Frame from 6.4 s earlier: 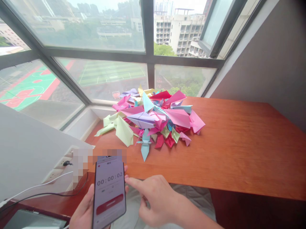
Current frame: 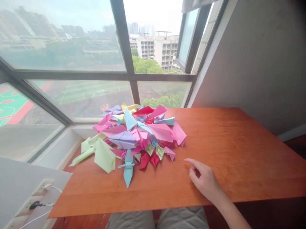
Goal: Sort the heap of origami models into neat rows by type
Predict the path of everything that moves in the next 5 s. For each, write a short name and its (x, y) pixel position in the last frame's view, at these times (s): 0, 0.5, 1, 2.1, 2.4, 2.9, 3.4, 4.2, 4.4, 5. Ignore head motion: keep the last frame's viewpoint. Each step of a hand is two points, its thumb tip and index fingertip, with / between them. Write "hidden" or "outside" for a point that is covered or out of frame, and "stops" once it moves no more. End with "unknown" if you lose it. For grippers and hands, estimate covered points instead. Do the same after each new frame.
pink paper airplane: (162, 132) (162, 132) (162, 132) (164, 136) (180, 162) (179, 171) (179, 171) (192, 114) (188, 114) (186, 112)
right hand: (193, 170)/(185, 162) (192, 169)/(185, 162) (187, 168)/(180, 164) (177, 138)/(173, 137) (197, 164)/(193, 164) (188, 174)/(184, 176) (194, 172)/(191, 175) (197, 121)/(197, 122) (191, 120)/(192, 119) (189, 117)/(190, 116)

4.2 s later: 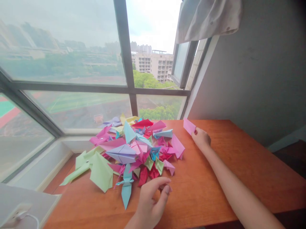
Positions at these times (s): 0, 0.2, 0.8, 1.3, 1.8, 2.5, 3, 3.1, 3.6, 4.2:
pink paper airplane: (189, 127) (185, 127) stops
pink paper airplane: (178, 146) (178, 146) (178, 146) (178, 146) (178, 146) (179, 173) (176, 175) (174, 176) (177, 175) (206, 125)
left hand: (166, 188)/(170, 183) (166, 190)/(170, 183) (167, 191)/(171, 184) (168, 191)/(173, 185) (167, 189)/(172, 184) (162, 182)/(160, 169) (166, 183)/(170, 183) (167, 185)/(172, 185) (161, 178)/(163, 176) (161, 180)/(165, 176)
right hand: (194, 133)/(194, 134) (188, 132)/(189, 131) (186, 129)/(187, 128) (189, 131)/(190, 130) (185, 147)/(184, 142) (198, 171)/(195, 172) (185, 179)/(181, 180) (176, 183)/(175, 185) (191, 172)/(189, 176) (207, 134)/(209, 137)

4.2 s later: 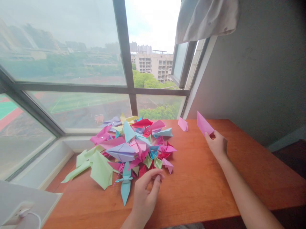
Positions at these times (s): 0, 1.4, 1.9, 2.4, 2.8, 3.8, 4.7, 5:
pink paper airplane: (204, 125) (193, 125) stops
pink paper airplane: (112, 142) (112, 142) (112, 142) (112, 138) (112, 135) (183, 171) (171, 176) (174, 169)
right hand: (206, 133)/(208, 136) (200, 128)/(200, 126) (182, 136)/(180, 132) unknown

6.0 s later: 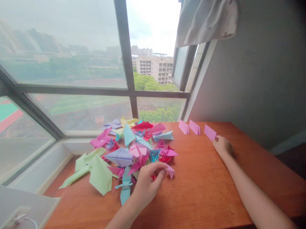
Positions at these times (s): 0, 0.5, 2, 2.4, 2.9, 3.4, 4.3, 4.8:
light blue paper airplane: (128, 135) (128, 135) (128, 135) (128, 135) (128, 135) (128, 131) (128, 125) (169, 139)
left hand: (164, 172)/(169, 170) (164, 174)/(171, 173) (161, 169)/(166, 166) (138, 155)/(141, 152) (122, 137)/(124, 135) (133, 138)/(135, 138) (128, 130)/(129, 129) (170, 159)/(170, 141)
right hand: (215, 140)/(214, 140) (211, 134)/(211, 134) (176, 148)/(174, 150) (176, 150)/(174, 150) (177, 150)/(174, 150) (177, 150)/(174, 150) (177, 150)/(174, 150) (180, 157)/(184, 145)

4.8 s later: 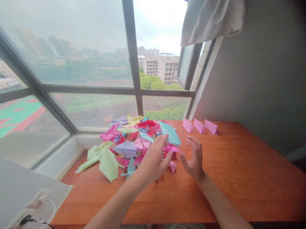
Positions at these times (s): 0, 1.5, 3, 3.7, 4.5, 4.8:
light blue paper airplane: (170, 134) (177, 148) (223, 126) (223, 126) (219, 126) (219, 126)
left hand: (171, 152)/(171, 135) (169, 158)/(174, 156) (173, 167)/(179, 167) (173, 169)/(180, 168) (167, 163)/(174, 158) (167, 161)/(174, 157)
right hand: (181, 151)/(185, 140) (186, 151)/(184, 147) (227, 132)/(228, 132) (227, 129)/(230, 127) (178, 127)/(178, 122) (174, 124)/(174, 120)

